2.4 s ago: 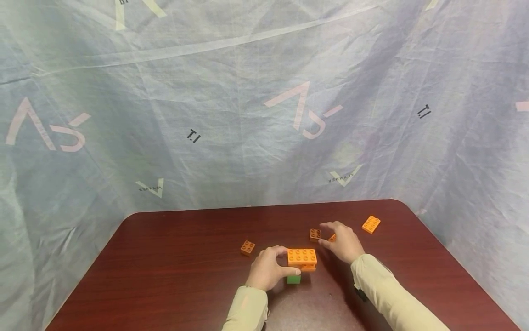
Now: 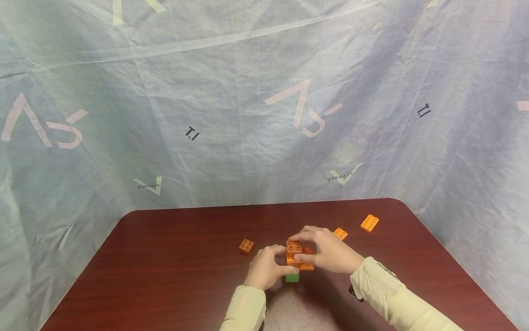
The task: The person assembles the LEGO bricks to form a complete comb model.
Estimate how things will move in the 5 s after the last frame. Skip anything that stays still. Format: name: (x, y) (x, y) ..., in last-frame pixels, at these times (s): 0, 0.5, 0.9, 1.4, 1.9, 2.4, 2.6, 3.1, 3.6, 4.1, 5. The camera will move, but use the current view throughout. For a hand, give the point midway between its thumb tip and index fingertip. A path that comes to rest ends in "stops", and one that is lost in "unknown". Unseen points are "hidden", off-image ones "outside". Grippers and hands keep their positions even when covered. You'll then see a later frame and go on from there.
left hand: (295, 263) (296, 263) (297, 263) (298, 263) (297, 263) (296, 265) (294, 266) (283, 262) (255, 244) (249, 246) (290, 269)

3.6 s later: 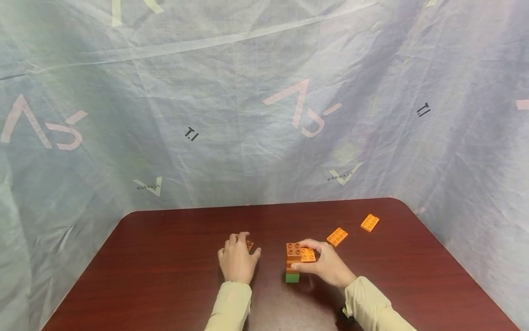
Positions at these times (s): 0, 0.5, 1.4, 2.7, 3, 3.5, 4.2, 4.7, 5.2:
flat orange LEGO plate: (337, 237) (337, 237) (337, 237) (337, 237) (337, 237) (338, 238) (336, 241) (322, 230) (306, 246)
left hand: (255, 244) (249, 246) (289, 269) (294, 271) stops
right hand: (293, 258) (293, 258) (293, 259) (322, 248) (340, 239) (338, 239) (334, 243) (315, 231) (298, 246)

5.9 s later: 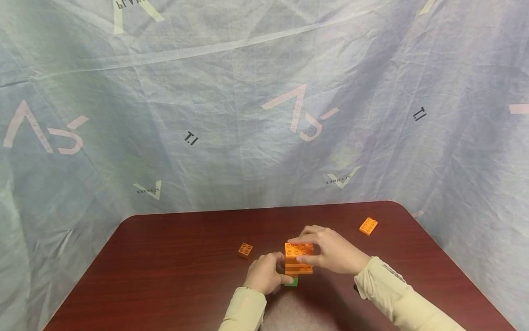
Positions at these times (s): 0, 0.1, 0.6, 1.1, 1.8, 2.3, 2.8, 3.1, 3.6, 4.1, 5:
brown square LEGO brick: (246, 250) (246, 250) (246, 250) (246, 250) (246, 250) (246, 250) (246, 250) (249, 247) (257, 234) (283, 229) (292, 236)
left hand: (292, 274) (292, 274) (292, 274) (292, 274) (291, 270) (284, 262) (251, 245) (249, 250) (259, 236) (286, 231) (293, 239)

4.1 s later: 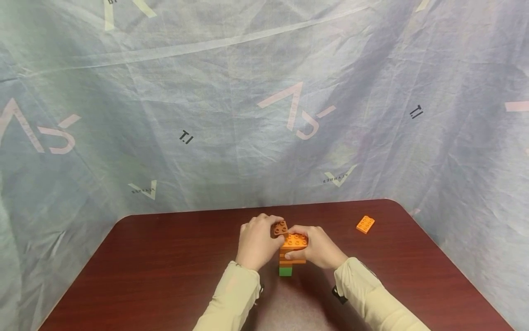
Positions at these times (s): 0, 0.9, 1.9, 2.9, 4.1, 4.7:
brown square LEGO brick: (279, 229) (288, 236) stops
flat orange LEGO plate: (365, 223) (365, 223) (365, 223) (365, 223) (362, 223) (342, 219)
left hand: (283, 230) (290, 239) stops
right hand: (285, 249) (287, 247) (286, 248) (325, 250) (370, 231) (346, 221)

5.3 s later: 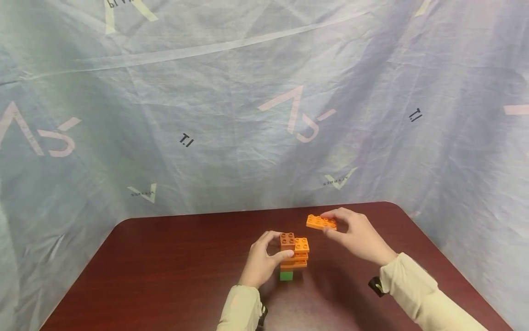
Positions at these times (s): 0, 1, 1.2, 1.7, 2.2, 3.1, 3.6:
flat orange LEGO plate: (322, 222) (295, 236) (296, 236) (296, 237) (296, 238) (293, 234) (293, 233)
right hand: (323, 224) (294, 238) (293, 237) (293, 238) (293, 240) (291, 234) (290, 234)

